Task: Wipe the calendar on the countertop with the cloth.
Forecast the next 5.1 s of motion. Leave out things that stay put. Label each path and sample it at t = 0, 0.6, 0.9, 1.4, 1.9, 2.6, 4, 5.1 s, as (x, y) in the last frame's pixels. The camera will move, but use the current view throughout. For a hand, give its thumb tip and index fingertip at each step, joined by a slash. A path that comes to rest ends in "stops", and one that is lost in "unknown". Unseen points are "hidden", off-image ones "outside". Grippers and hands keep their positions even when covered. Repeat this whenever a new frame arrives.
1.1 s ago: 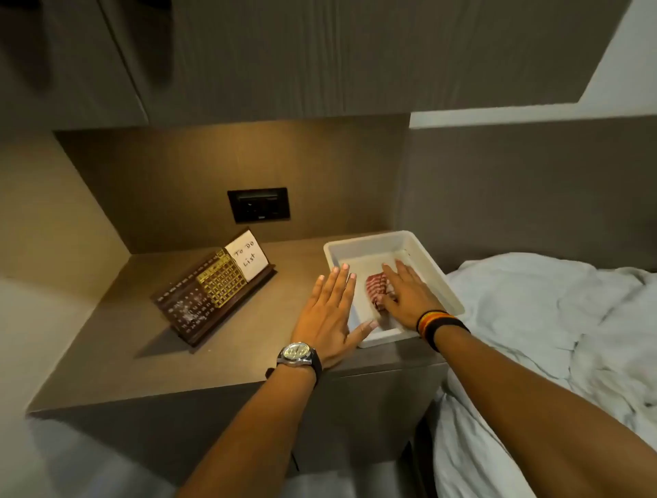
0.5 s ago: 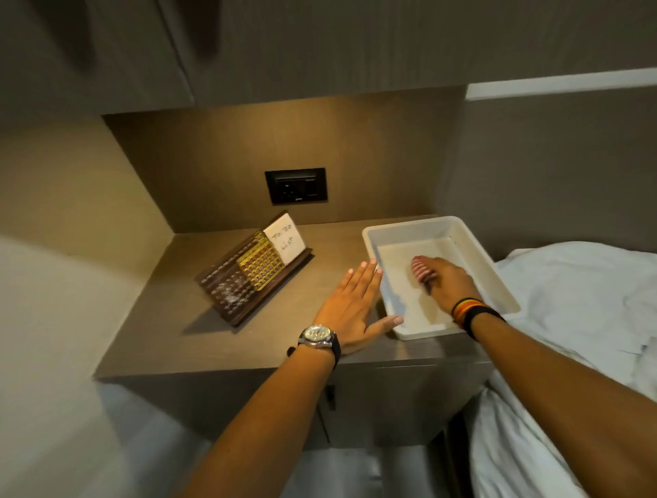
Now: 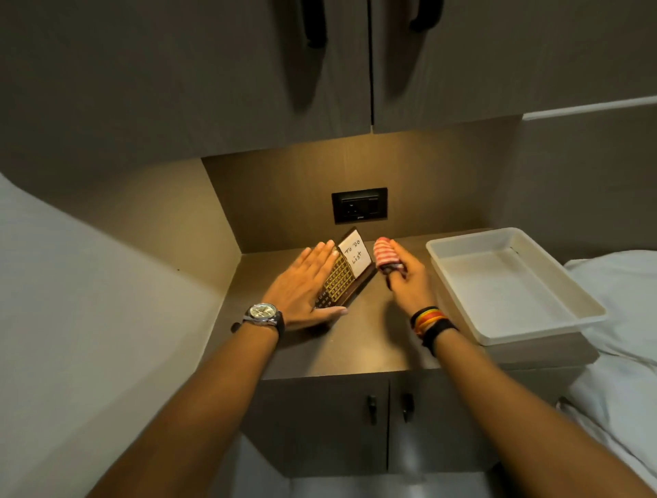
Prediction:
red and white striped cloth: (387, 256) (313, 293) (303, 302) (304, 310) (309, 296) (319, 279) (356, 264) (333, 316)
left hand: (343, 309)/(330, 249) (309, 321)/(313, 253) (312, 320)/(312, 254) (314, 321)/(312, 254) (317, 320)/(313, 256) (321, 323)/(315, 256) (328, 325)/(320, 257) (325, 322)/(320, 256)
right hand: (387, 271)/(383, 245) (310, 304)/(331, 280) (310, 318)/(317, 292) (316, 325)/(316, 297) (316, 312)/(318, 281) (329, 306)/(322, 274) (367, 279)/(361, 259) (345, 333)/(340, 306)

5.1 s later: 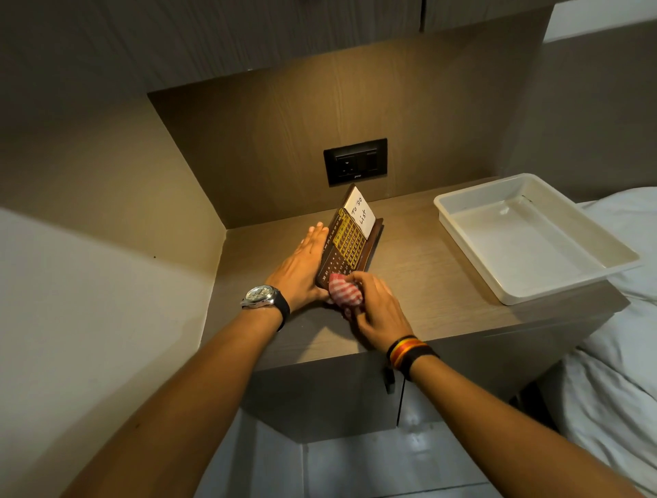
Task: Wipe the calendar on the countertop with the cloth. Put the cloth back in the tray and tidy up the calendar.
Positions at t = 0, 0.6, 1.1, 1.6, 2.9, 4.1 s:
red and white striped cloth: (345, 292) (347, 255) (332, 264) (471, 214) (513, 238) (513, 238)
brown wooden desk calendar with to-do note: (348, 244) (347, 248) (344, 240) (353, 247) (353, 247) (350, 229)
left hand: (334, 298)/(321, 225) (335, 302)/(319, 224) (333, 298)/(317, 226) (365, 266)/(330, 195) (415, 274)/(368, 254) (293, 219)/(303, 226)
right hand: (358, 307)/(349, 279) (361, 270)/(352, 245) (342, 285)/(328, 261) (485, 216)/(466, 201) (397, 212)/(394, 191) (397, 222)/(396, 207)

